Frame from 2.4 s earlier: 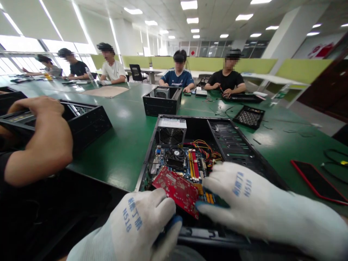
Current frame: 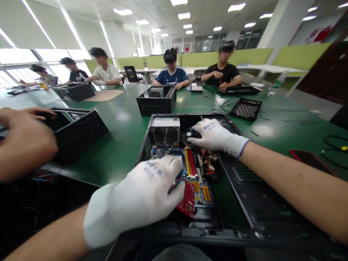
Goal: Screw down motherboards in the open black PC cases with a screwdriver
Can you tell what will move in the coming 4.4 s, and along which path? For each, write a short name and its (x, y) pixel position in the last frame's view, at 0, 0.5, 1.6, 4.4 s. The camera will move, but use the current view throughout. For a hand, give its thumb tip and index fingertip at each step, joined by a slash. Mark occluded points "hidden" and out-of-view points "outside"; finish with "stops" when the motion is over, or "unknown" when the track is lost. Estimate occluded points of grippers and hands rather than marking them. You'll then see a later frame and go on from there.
black PC case with red graphics card: (197, 181) (197, 181) (197, 181) (125, 146)
left hand: (180, 179)/(179, 175) (181, 164)/(179, 158) (179, 163)/(179, 157) (171, 210)/(173, 202)
right hand: (188, 139)/(194, 134) (188, 139)/(194, 135) (189, 141)/(195, 136) (158, 130)/(158, 132)

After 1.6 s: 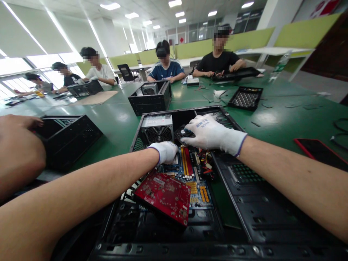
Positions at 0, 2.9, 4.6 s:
black PC case with red graphics card: (191, 181) (119, 150) (73, 134)
black PC case with dark motherboard: (151, 99) (151, 99) (150, 108)
left hand: (174, 163)/(175, 157) (165, 216)/(168, 207) (149, 177)/(149, 171)
right hand: (182, 140)/(189, 133) (149, 131)/(150, 132) (151, 111)/(158, 105)

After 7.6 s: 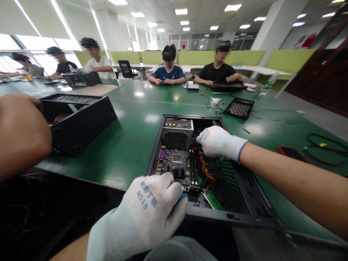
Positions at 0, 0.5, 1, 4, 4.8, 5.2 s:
left hand: (183, 198)/(175, 204) (181, 196)/(174, 202) (187, 167)/(186, 162) (178, 162)/(183, 154) (177, 163)/(181, 153) (177, 158)/(182, 153)
right hand: (205, 148)/(204, 146) (198, 140)/(202, 138) (198, 132)/(201, 134) (200, 136)/(203, 138) stops

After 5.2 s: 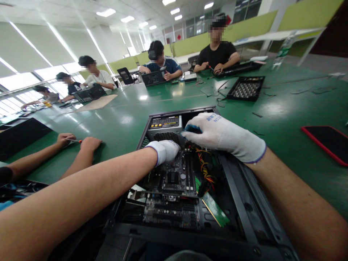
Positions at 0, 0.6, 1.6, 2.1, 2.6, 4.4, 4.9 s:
black PC case with dark motherboard: (186, 181) (186, 181) (184, 168) (179, 161) (113, 147) (67, 142) (67, 142)
black PC case with green motherboard: (154, 78) (154, 78) (154, 78) (154, 78) (154, 78) (164, 115) (177, 142)
left hand: (172, 160)/(179, 153) (174, 161)/(180, 151) (193, 150)/(186, 150) (157, 218)/(163, 209) (153, 195)/(156, 191) (138, 175)/(141, 175) (132, 181)/(132, 175)
right hand: (183, 134)/(189, 136) (183, 134)/(190, 137) (222, 140)/(228, 120) (217, 142)/(216, 130) (119, 129)/(132, 122) (146, 118)/(157, 115) (172, 170)/(188, 165)

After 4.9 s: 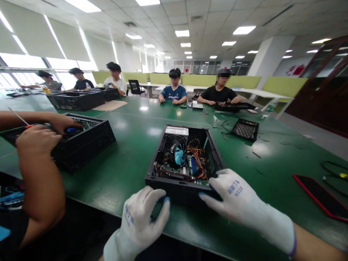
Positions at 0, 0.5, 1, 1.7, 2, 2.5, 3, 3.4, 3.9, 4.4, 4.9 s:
black PC case with green motherboard: (184, 164) (212, 205) (225, 225) (228, 231) (228, 231) (225, 228) (223, 225) (221, 221) (220, 218) stops
teal CPU cooler fan: (178, 154) (178, 154) (178, 154) (197, 190) (200, 185) (216, 173) (215, 168) (217, 169) (219, 170) (215, 160) (211, 159)
left hand: (166, 200)/(166, 194) (198, 231)/(184, 242) (203, 254)/outside (200, 252)/outside (200, 252)/outside (202, 252)/outside (202, 251)/outside (202, 251)/outside (202, 250)/outside stops
right hand: (201, 195)/(213, 193) outside/(241, 254) (227, 239)/(223, 212) (207, 196)/(200, 178) (205, 193)/(204, 179) (217, 177)/(224, 167) (218, 169)/(220, 159) (220, 166)/(225, 156) (222, 165)/(227, 156) (216, 155)/(223, 149) (203, 164)/(211, 154)

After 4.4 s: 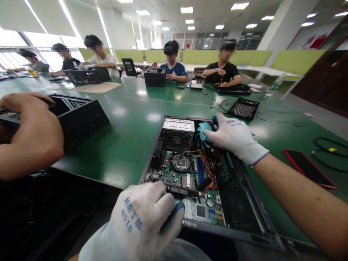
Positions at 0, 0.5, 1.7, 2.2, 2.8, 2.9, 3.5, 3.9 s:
left hand: (178, 203)/(167, 215) (178, 202)/(167, 214) (179, 204)/(167, 214) (178, 203)/(168, 214) (192, 185)/(189, 181) (191, 175)/(191, 168) (181, 167)/(187, 156) (181, 166)/(184, 159)
right hand: (205, 129)/(214, 123) (193, 139)/(202, 130) (191, 162)/(183, 153) (187, 163)/(181, 152) (204, 141)/(201, 142) (205, 139)/(202, 141) (208, 130)/(205, 134) (207, 130)/(206, 135)

